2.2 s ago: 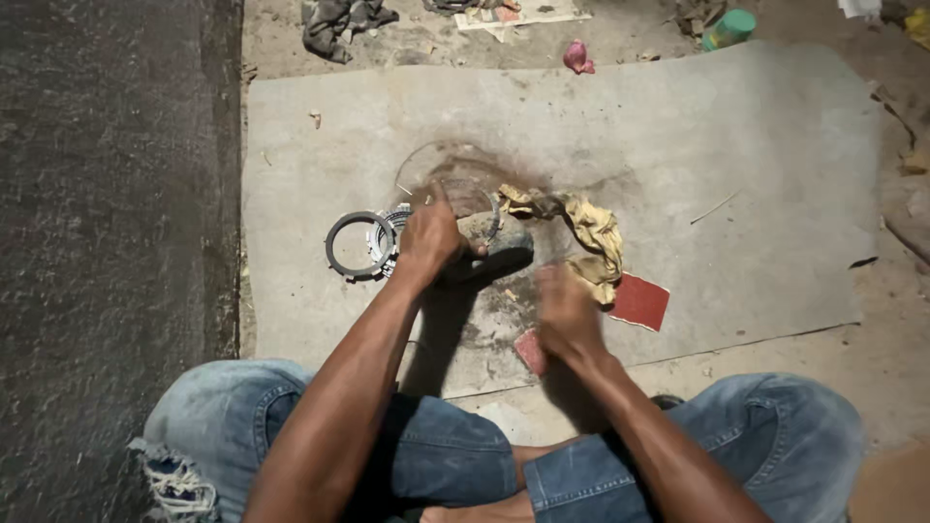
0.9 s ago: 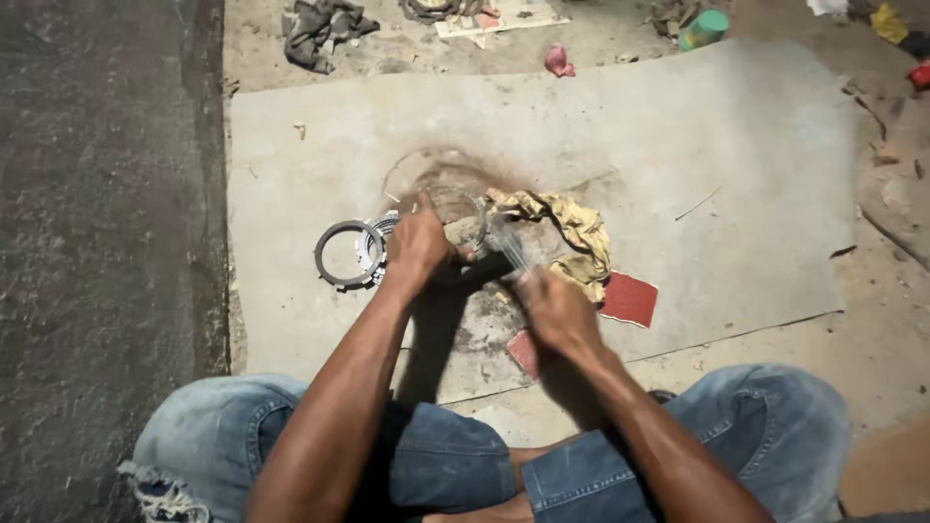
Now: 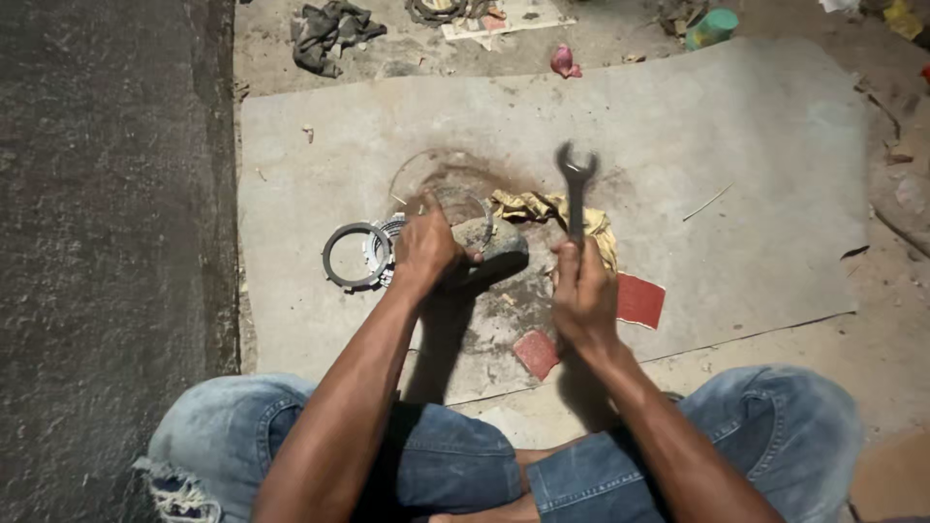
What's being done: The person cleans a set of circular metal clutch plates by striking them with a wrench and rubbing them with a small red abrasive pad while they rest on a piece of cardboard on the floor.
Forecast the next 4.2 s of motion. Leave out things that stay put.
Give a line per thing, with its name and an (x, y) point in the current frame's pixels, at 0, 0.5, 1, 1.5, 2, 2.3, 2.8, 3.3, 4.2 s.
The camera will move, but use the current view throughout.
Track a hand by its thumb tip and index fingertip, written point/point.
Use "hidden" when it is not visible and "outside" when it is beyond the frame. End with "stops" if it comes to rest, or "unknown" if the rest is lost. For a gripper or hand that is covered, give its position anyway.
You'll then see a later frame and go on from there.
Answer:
steel open-end wrench: (575, 215) (517, 270) (525, 254) (562, 239) (521, 270) (580, 241) (520, 268) (564, 226) (519, 272)
left hand: (476, 257)/(415, 192) (473, 254)/(419, 192) (463, 246)/(420, 190) (460, 238)/(424, 188) (447, 231)/(425, 186) (466, 243)/(428, 190) (452, 226)/(423, 180) (462, 237)/(424, 187) (452, 231)/(424, 183)
right hand: (571, 252)/(558, 257) (523, 288)/(526, 290) (537, 272)/(537, 278) (562, 262)/(551, 276) (528, 289)/(538, 299) (566, 260)/(562, 264) (530, 288)/(537, 287) (569, 252)/(560, 267) (527, 290)/(536, 302)

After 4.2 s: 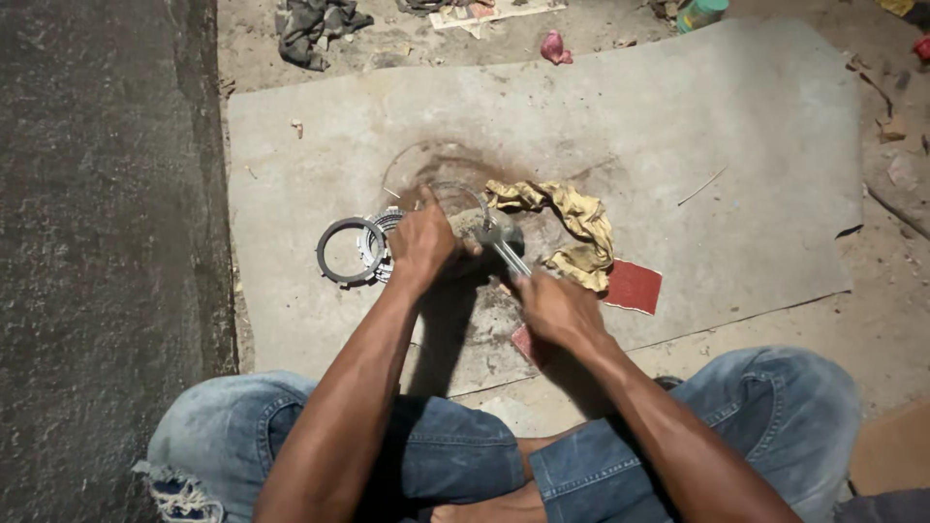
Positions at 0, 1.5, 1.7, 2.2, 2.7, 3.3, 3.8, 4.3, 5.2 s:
steel open-end wrench: (514, 261) (515, 256) (538, 236) (522, 249) (546, 230) (527, 252) (538, 238) (512, 256) (508, 264)
left hand: (446, 223)/(416, 175) (452, 232)/(414, 178) (466, 242)/(412, 181) (471, 247)/(414, 184) (471, 251)/(418, 183) (469, 248)/(426, 164) (436, 234)/(420, 176) (460, 248)/(416, 188) (463, 245)/(415, 186)
right hand: (523, 280)/(533, 291) (528, 280)/(537, 287) (541, 259)/(543, 279) (529, 267)/(541, 289) (538, 255)/(540, 260) (528, 272)/(534, 271) (546, 263)/(536, 273) (527, 277)/(527, 301) (514, 279)/(528, 307)

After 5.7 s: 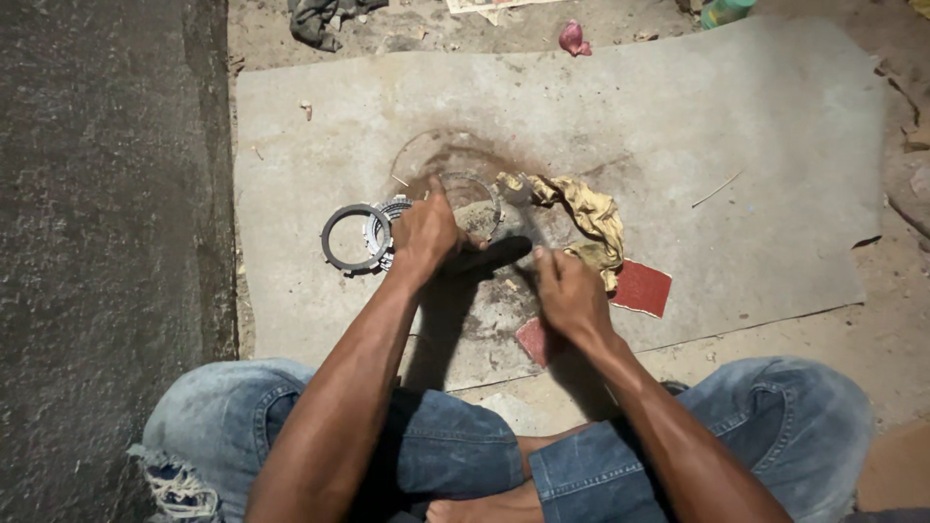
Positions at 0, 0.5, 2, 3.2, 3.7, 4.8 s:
steel open-end wrench: (535, 232) (518, 260) (537, 232) (540, 246) (577, 208) (569, 218)
left hand: (455, 227)/(427, 175) (462, 233)/(430, 176) (457, 231)/(429, 179) (457, 233)/(426, 174) (456, 229)/(427, 178) (471, 243)/(427, 183)
right hand: (542, 253)/(542, 284) (523, 274)/(533, 299) (543, 250)/(547, 278) (548, 260)/(552, 278) (578, 243)/(567, 254) (567, 243)/(562, 261)

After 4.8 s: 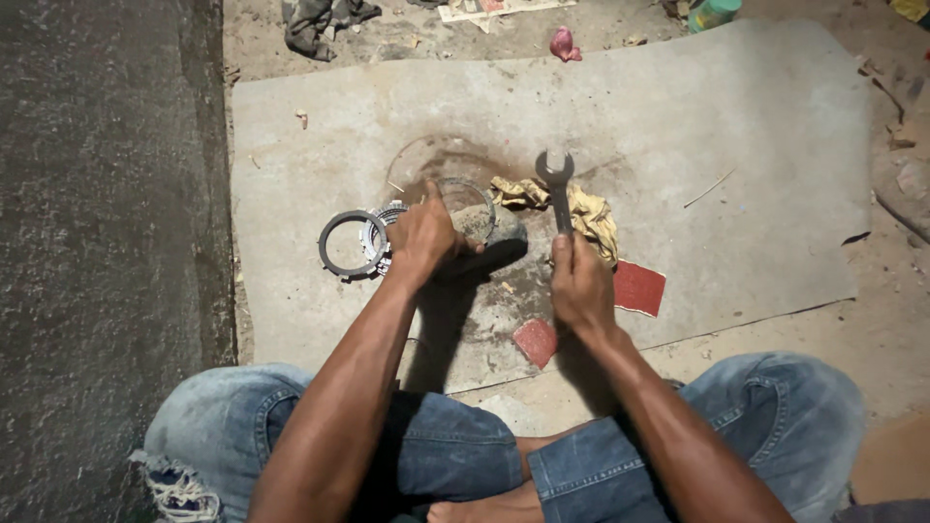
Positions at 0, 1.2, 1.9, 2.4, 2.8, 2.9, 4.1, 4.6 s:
steel open-end wrench: (562, 216) (525, 245) (529, 240) (521, 252) (518, 252) (532, 239) (583, 196) (522, 247)
left hand: (467, 243)/(422, 185) (441, 219)/(421, 175) (448, 224)/(420, 178) stops
right hand: (562, 241)/(556, 259) (535, 263)/(541, 289) (538, 253)/(537, 275) (525, 269)/(535, 296) (533, 267)/(535, 283) (544, 255)/(547, 276) (578, 229)/(563, 234) (527, 270)/(529, 284)

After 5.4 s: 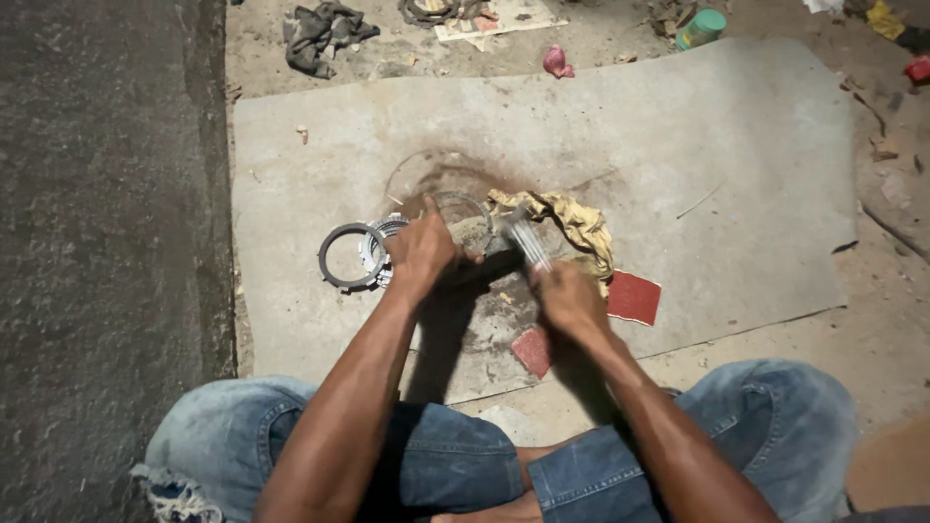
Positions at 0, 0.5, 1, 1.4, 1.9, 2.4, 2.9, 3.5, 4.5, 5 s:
steel open-end wrench: (533, 250) (575, 216) (523, 257) (534, 250) (557, 232) (526, 255) (566, 217) (546, 233) (538, 248) (548, 238)
left hand: (443, 234)/(421, 190) (473, 253)/(423, 195) (467, 249)/(422, 193) (458, 247)/(423, 196) (448, 237)/(423, 193) (446, 239)/(424, 194) (449, 238)/(423, 196) (466, 257)/(419, 196) (481, 271)/(448, 199) (453, 260)/(451, 192)
right hand: (543, 269)/(538, 290) (573, 244)/(562, 261) (528, 277)/(540, 302) (538, 268)/(549, 294) (553, 250)/(550, 275) (532, 274)/(542, 297) (568, 247)/(557, 268) (551, 253)/(560, 267) (552, 260)/(569, 279) (565, 254)/(578, 276)

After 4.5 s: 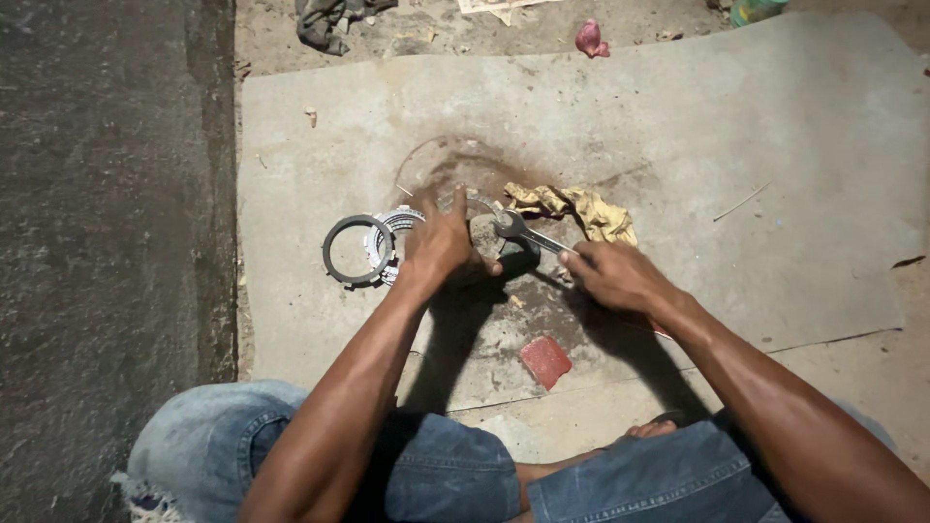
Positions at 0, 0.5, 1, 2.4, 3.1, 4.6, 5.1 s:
steel open-end wrench: (549, 243) (561, 232) (576, 198) (567, 217) (556, 234) (531, 244) (531, 256)
left hand: (487, 265)/(455, 187) (458, 253)/(458, 180) (477, 269)/(454, 183) (452, 245)/(456, 182) (476, 259)/(453, 184) (466, 250)/(454, 180) (470, 251)/(454, 182)
right hand: (564, 257)/(582, 276) (578, 250)/(592, 273) (587, 222)/(586, 248) (576, 244)/(576, 273) (559, 253)/(568, 287) (542, 251)/(558, 285) (537, 273)/(559, 306)

